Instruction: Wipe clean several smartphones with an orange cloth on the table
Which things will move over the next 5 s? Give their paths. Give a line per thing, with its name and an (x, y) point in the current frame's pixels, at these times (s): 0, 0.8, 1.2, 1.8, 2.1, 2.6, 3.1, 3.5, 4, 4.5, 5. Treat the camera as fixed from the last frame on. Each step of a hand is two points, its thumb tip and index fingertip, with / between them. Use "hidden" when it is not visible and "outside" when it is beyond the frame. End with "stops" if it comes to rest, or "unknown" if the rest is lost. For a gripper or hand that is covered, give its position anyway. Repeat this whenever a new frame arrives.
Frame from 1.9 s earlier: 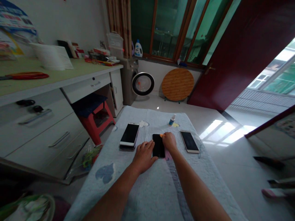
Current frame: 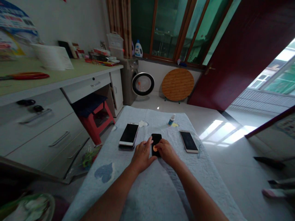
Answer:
orange cloth: (155, 148) (152, 133) (162, 135) (163, 157) (162, 158) (153, 158) (157, 156) (160, 155) (157, 142) (154, 134) (152, 151)
left hand: (154, 156)/(152, 137) (154, 156)/(155, 144) (155, 156)/(156, 144) (155, 156)/(156, 145) (151, 150)/(156, 145) (150, 150)/(156, 144) (150, 151)/(155, 145) (155, 158)/(156, 144) (154, 157)/(156, 144) (154, 157)/(155, 143) (154, 155)/(151, 137)
right hand: (158, 147)/(154, 149) (153, 132)/(154, 133) (163, 134)/(163, 136) (167, 158)/(164, 159) (167, 158)/(163, 159) (154, 156)/(153, 157) (153, 156)/(152, 157) (163, 157)/(160, 158) (160, 142)/(157, 142) (156, 134)/(154, 135) (154, 154)/(153, 155)

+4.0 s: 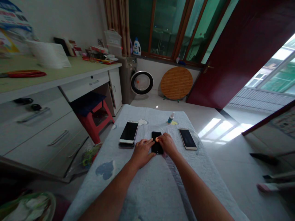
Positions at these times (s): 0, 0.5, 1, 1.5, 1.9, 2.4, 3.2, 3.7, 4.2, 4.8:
orange cloth: (157, 139) (154, 132) (152, 149) (151, 135) hidden hidden (154, 142) (152, 134) (160, 130) (164, 142)
left hand: (154, 154)/(156, 142) (154, 154)/(155, 141) (154, 153)/(151, 134) (153, 153)/(151, 134) (152, 152)/(150, 135) (152, 150)/(151, 142) (156, 153)/(156, 152) (155, 153)/(156, 151) (156, 154)/(156, 151) (155, 153)/(158, 148)
right hand: (160, 140)/(157, 140) (156, 132)/(154, 133) (154, 151)/(153, 153) (153, 136)/(151, 137) (152, 150)/(150, 151) (153, 144)/(150, 146) (157, 143)/(154, 146) (153, 133)/(151, 135) (161, 130)/(159, 131) (165, 142)/(163, 142)

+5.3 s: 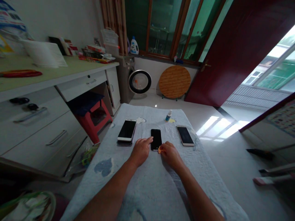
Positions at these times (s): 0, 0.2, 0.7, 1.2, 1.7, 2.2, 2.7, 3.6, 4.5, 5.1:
orange cloth: (160, 150) (158, 152) (156, 143) (154, 135) (152, 131) (150, 133) (157, 129) (158, 147) (159, 145) (159, 149)
left hand: (149, 146)/(154, 138) (146, 147)/(153, 136) (148, 147)/(151, 132) (153, 150)/(154, 138) (155, 151)/(155, 145) (155, 151)/(155, 146) (155, 151)/(155, 146) (155, 151)/(155, 144) (152, 148)/(156, 144) (148, 150)/(156, 144)
right hand: (164, 151)/(160, 151) (159, 150)/(157, 152) (151, 148)/(150, 150) (157, 134)/(155, 135) (153, 132)/(152, 133) (152, 133)/(150, 134) (157, 129)/(155, 130) (160, 149)/(157, 151) (161, 147)/(157, 148) (163, 151)/(159, 150)

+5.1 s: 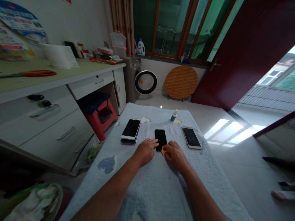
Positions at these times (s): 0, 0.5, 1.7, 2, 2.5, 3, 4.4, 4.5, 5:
orange cloth: (163, 150) (158, 151) (167, 140) (168, 138) (162, 131) (154, 133) (166, 147) (167, 146) (164, 145)
left hand: (152, 150)/(160, 145) (154, 152)/(160, 145) (160, 158)/(162, 150) (159, 158)/(162, 150) (160, 156)/(162, 150) (160, 155)/(160, 148) (160, 154)/(159, 143) (161, 154)/(160, 144) (162, 150)/(159, 142)
right hand: (167, 152)/(163, 151) (161, 151)/(159, 152) (170, 141)/(167, 139) (170, 140)/(166, 137) (164, 132)/(160, 131) (157, 133)/(154, 136) (169, 144)/(166, 144) (169, 143)/(166, 143) (166, 141)/(163, 140)

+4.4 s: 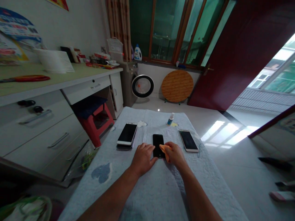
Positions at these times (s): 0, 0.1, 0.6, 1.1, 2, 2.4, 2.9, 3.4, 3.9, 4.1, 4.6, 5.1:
silver smartphone with black front: (159, 145) (158, 145) (156, 142) (152, 141) (157, 147) stops
orange cloth: (164, 150) (164, 150) (161, 149) (163, 146) (157, 145) (156, 154) (160, 147) (154, 156) (155, 153) (157, 147) (158, 154) (158, 133)
left hand: (157, 158)/(157, 147) (158, 159)/(157, 148) (159, 155)/(156, 146) (155, 150)/(153, 138) (158, 161)/(154, 148) (159, 159)/(154, 145) (155, 160)/(155, 147) stops
right hand: (167, 148)/(163, 147) (167, 147)/(164, 147) (163, 145)/(160, 144) (165, 143)/(164, 140) (159, 148)/(156, 146) (160, 156)/(154, 157) (162, 147)/(159, 148) (158, 156)/(153, 158) (159, 154)/(154, 155) (159, 148)/(156, 150) (160, 155)/(157, 157) (157, 136)/(156, 137)

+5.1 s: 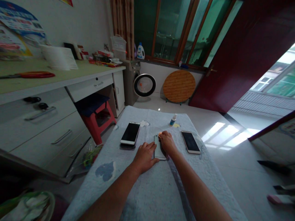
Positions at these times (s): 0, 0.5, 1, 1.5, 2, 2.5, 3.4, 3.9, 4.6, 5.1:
orange cloth: (160, 134) (155, 135) (159, 134) (158, 135) (165, 144) (166, 151) (153, 135) (152, 149) (167, 152) (165, 155)
left hand: (159, 160)/(158, 146) (159, 160)/(158, 146) (159, 160)/(158, 146) (159, 160)/(158, 146) (159, 160)/(157, 146) (158, 160)/(158, 146) (158, 160)/(158, 144) (154, 157)/(151, 137) (158, 158)/(158, 144) (159, 154)/(158, 142)
right hand: (160, 136)/(158, 138) (157, 136)/(156, 138) (160, 134)/(160, 136) (159, 134)/(158, 136) (165, 144)/(163, 145) (166, 150)/(164, 154) (154, 135)/(151, 134) (155, 153)/(150, 151) (169, 154)/(166, 154) (168, 157)/(164, 157)

